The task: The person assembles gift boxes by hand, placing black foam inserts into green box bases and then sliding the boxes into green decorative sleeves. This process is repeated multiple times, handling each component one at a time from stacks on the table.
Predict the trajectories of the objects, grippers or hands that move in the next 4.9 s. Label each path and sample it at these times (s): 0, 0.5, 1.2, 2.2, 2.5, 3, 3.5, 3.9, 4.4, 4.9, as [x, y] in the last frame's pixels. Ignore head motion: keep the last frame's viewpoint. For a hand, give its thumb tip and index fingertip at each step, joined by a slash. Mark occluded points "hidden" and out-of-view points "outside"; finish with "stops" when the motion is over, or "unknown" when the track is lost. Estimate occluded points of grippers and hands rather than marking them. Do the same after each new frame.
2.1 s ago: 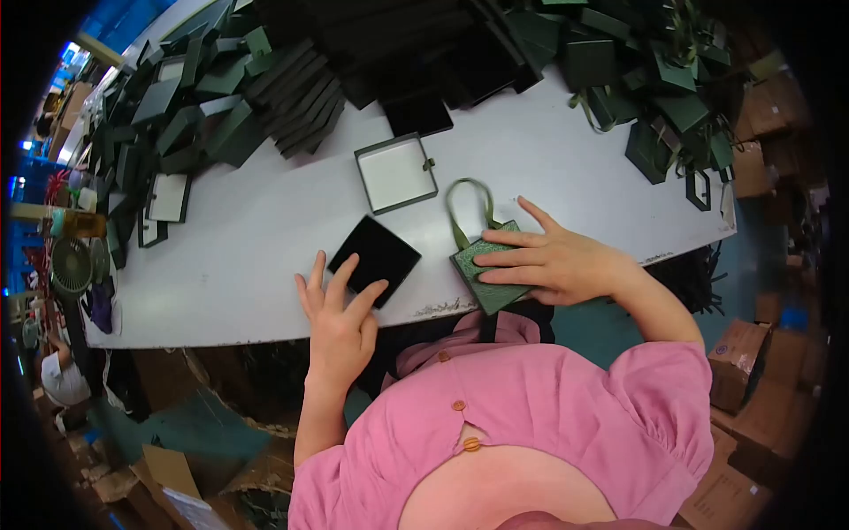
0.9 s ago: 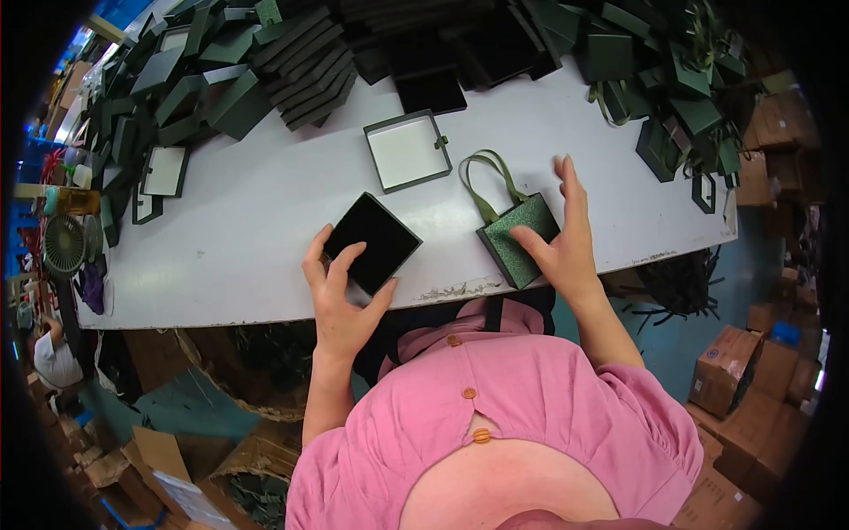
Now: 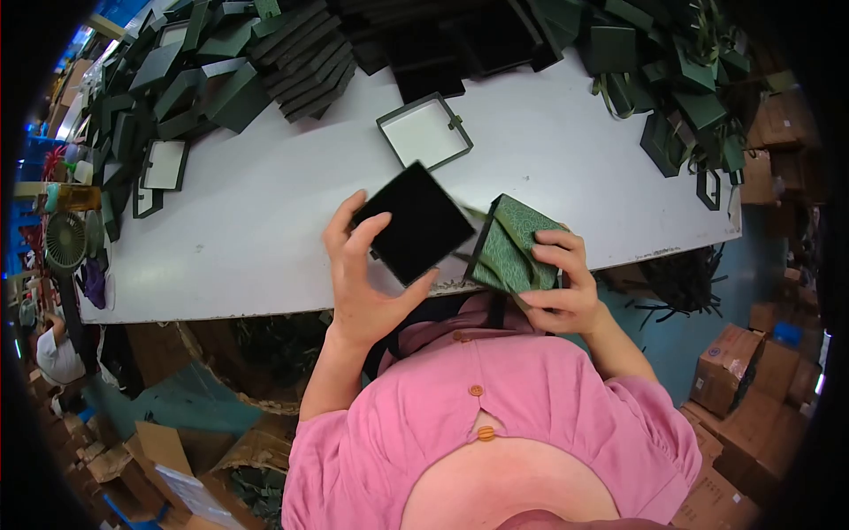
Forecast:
green box tray with black foam insert: [414, 223] [406, 280] hidden hidden hidden hidden hidden hidden hidden hidden
green sleeve with ribbon handles: [515, 248] [493, 268] [320, 266] [209, 294] stops
green box tray with white interior: [424, 132] [424, 132] [421, 133] [432, 219] [416, 236] [396, 246] [333, 243] [288, 263] [277, 273] [349, 235]
black foam insert: hidden hidden hidden [426, 216] [408, 237] [391, 246] [336, 241] [295, 258] [286, 268] [362, 228]
green sleeve with ribbon handles: hidden hidden hidden hidden [614, 48] [466, 134] [416, 186] [424, 219] [426, 225] [445, 233]
green sleeve with ribbon handles: [629, 93] [629, 93] [629, 93] [629, 93] [621, 89] [539, 153] [509, 158] stops
left hand: [424, 269]/[387, 213] [408, 342]/[393, 257] [338, 300]/[270, 231] [421, 263]/[388, 175] [390, 283]/[398, 229] [418, 298]/[408, 269] [355, 278]/[324, 261] [316, 296]/[286, 279] [309, 303]/[275, 287] [379, 273]/[337, 233]
right hand: [521, 299]/[520, 299] [522, 325]/[521, 324] [478, 123]/[437, 94] [443, 269]/[405, 218] [601, 92]/[623, 67] [543, 205]/[542, 158] [413, 233]/[368, 159] [459, 256]/[444, 168] [384, 202]/[360, 195] [471, 235]/[459, 230]

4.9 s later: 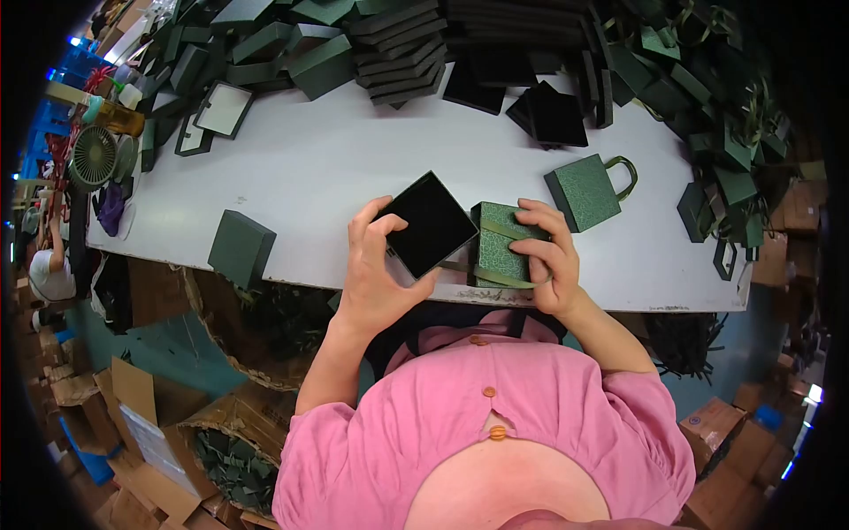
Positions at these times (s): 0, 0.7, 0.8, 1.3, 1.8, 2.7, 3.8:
green sleeve with ribbon handles: [507, 245] [384, 193] [301, 194] hidden hidden hidden hidden
green sleeve with ribbon handles: [582, 193] [582, 193] [582, 193] [582, 193] [582, 193] [561, 252] [556, 277]
green box tray with white interior: [224, 109] [224, 109] [224, 109] [224, 109] [367, 198] [431, 230] [479, 272]
black foam insert: [557, 115] [537, 108] [547, 113] [539, 115] [513, 135] [423, 230] [469, 273]
left hand: [428, 269]/[404, 221] [394, 230]/[379, 162] [321, 222]/[288, 168] [196, 170]/[197, 136] [364, 239]/[360, 199] [424, 272]/[412, 211] [457, 324]/[472, 240]
right hand: [524, 254]/[516, 246] [511, 161]/[514, 112] [536, 135]/[544, 94] [535, 141]/[533, 106] [520, 192]/[505, 151] [577, 282]/[562, 246] [552, 328]/[552, 305]

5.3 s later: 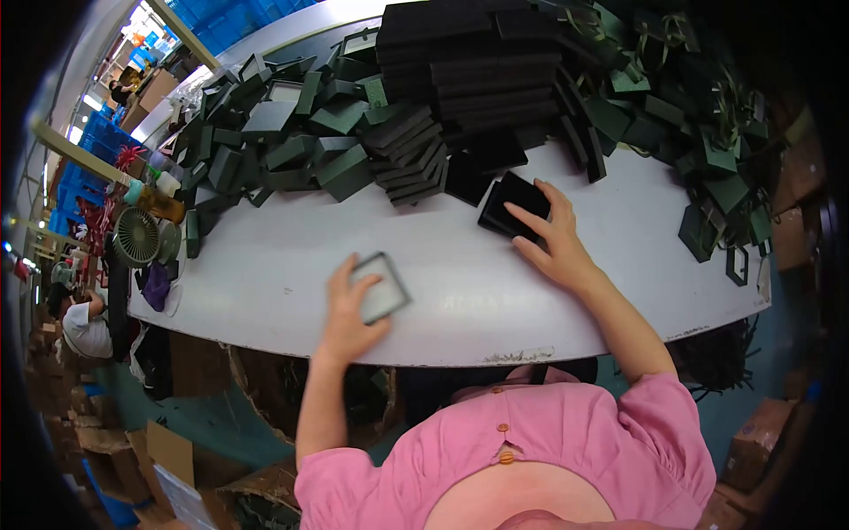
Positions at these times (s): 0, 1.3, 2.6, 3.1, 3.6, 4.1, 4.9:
green box tray with white interior: [378, 289] [439, 312] [463, 316] [458, 334] hidden hidden hidden
black foam insert: [517, 207] [427, 311] [459, 312] [459, 335] hidden hidden hidden
green sleeve with ribbon handles: hidden [564, 297] [532, 311] [510, 323] [314, 320] [280, 321] [280, 321]
black foam insert: [504, 220] [506, 215] [506, 215] [506, 215] [505, 214] [523, 232] [480, 297]
green box tray with white interior: [345, 172] [345, 172] [345, 172] [345, 172] [345, 172] [345, 172] [440, 305]
left hand: [384, 318]/[378, 279] [435, 345]/[403, 317] [467, 347]/[431, 291] [484, 380]/[438, 295] [324, 302]/[294, 255] [345, 229]/[333, 213] [438, 349]/[427, 306]
right hand: [516, 248]/[506, 215] [568, 323]/[558, 277] [556, 321]/[536, 303] [535, 325]/[512, 312] [514, 256]/[517, 224] [531, 264]/[536, 240] [501, 328]/[476, 304]

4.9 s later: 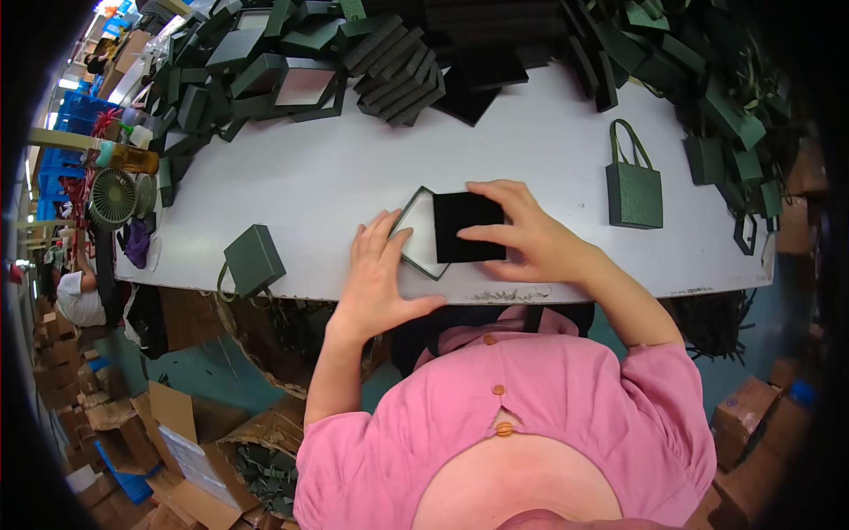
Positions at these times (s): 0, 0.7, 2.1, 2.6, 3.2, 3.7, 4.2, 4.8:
green sleeve with ribbon handles: [634, 195] [630, 185] [511, 299] [510, 278] [536, 282] [527, 243] [529, 223] [516, 229]
black foam insert: [470, 227] [462, 233] [470, 225] [452, 234] [472, 285] hidden hidden hidden
green box tray with white interior: [423, 235] [462, 235] [470, 226] [453, 235] [471, 286] [482, 242] [488, 219] [480, 225]
left hand: [421, 285]/[409, 235] [440, 273]/[445, 220] [470, 259]/[467, 200] [465, 261]/[442, 213] [461, 319]/[485, 246] [434, 279]/[408, 161] [450, 272]/[424, 198] [450, 254]/[402, 200]
right hand: [494, 263]/[465, 235] [603, 193]/[636, 144] [535, 281]/[541, 238] [513, 315]/[501, 253] [535, 322]/[539, 278] [521, 295]/[530, 230] [521, 276]/[536, 209] [512, 278]/[524, 217]

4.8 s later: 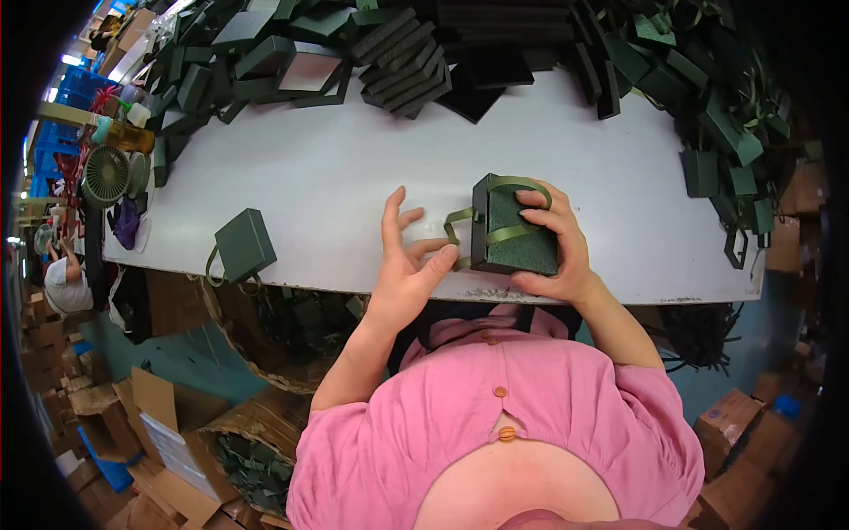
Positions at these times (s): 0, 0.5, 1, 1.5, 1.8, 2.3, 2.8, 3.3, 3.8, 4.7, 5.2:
green sleeve with ribbon handles: [516, 225] [519, 226] [491, 225] [492, 222] [470, 233] [280, 194] hidden hidden hidden hidden hidden
green box tray with white interior: [479, 220] [482, 220] [471, 218] [461, 215] hidden hidden hidden hidden hidden hidden hidden
green box tray with white interior: hidden hidden hidden hidden hidden hidden hidden [189, 123] [284, 147] [461, 232] [496, 238]
black foam insert: hidden hidden hidden hidden hidden hidden hidden [406, 36] [541, 67] [534, 101] [579, 162]
stack of black foam inserts: [402, 64] [402, 64] [402, 64] [402, 64] [402, 64] [402, 64] [402, 64] [383, 75] [480, 103] [476, 124] [476, 124]
green box tray with white interior: hidden hidden hidden hidden hidden hidden hidden hidden [239, 168] [341, 152] [341, 152]
left hand: [447, 248]/[401, 191] [403, 210]/[375, 165] [457, 242]/[455, 230] [342, 221]/[367, 239] [467, 267]/[439, 196] [283, 204]/[258, 174] [179, 212]/[158, 203] [192, 113]/[174, 115] [298, 160]/[250, 136] [454, 283]/[447, 250] [474, 279]/[475, 210]
right hand: [508, 275]/[524, 214] [514, 276]/[527, 207] [475, 267]/[501, 198] [483, 271]/[505, 199] [467, 272]/[471, 212] [428, 98]/[348, 63] [440, 113]/[404, 93] [423, 90]/[370, 71] [520, 126]/[506, 108] [529, 124]/[536, 86] [607, 170]/[606, 139]

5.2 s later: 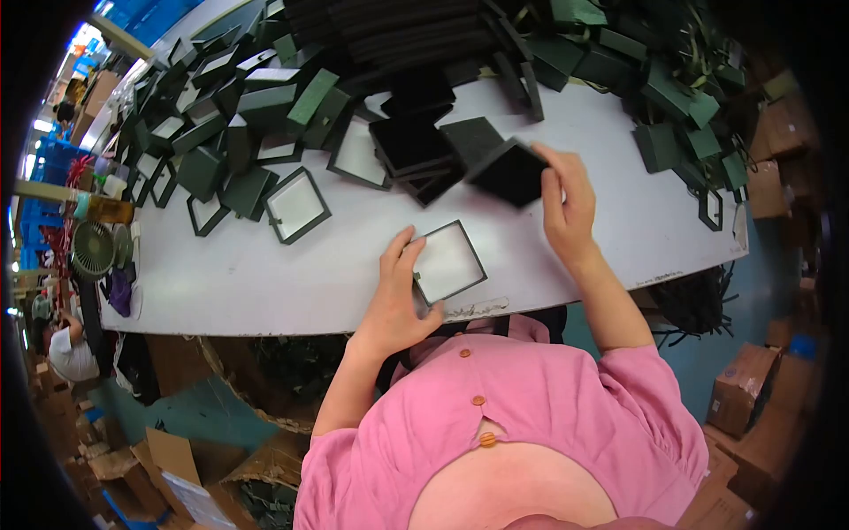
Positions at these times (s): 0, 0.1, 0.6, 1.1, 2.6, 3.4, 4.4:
green box tray with white interior: [446, 262] [461, 258] [466, 258] [412, 261] [383, 247] [368, 237] [368, 237]
black foam insert: [509, 174] [484, 232] [459, 258] [409, 261] [383, 246] [368, 236] [368, 236]
green sleeve with ribbon handles: [657, 147] [657, 147] [658, 139] [522, 249] [507, 268] [499, 284] [500, 285]
left hand: [436, 303]/[421, 240] [443, 296]/[422, 222] [436, 299]/[434, 232] [390, 306]/[394, 237] [407, 283]/[375, 257] [440, 261]/[442, 264] [417, 268]/[416, 248]
right hand: [542, 173]/[534, 144] [496, 210]/[491, 187] [641, 142]/[677, 126] [526, 285]/[520, 217] [507, 308]/[502, 277] [515, 314]/[499, 309] [511, 323]/[510, 267]

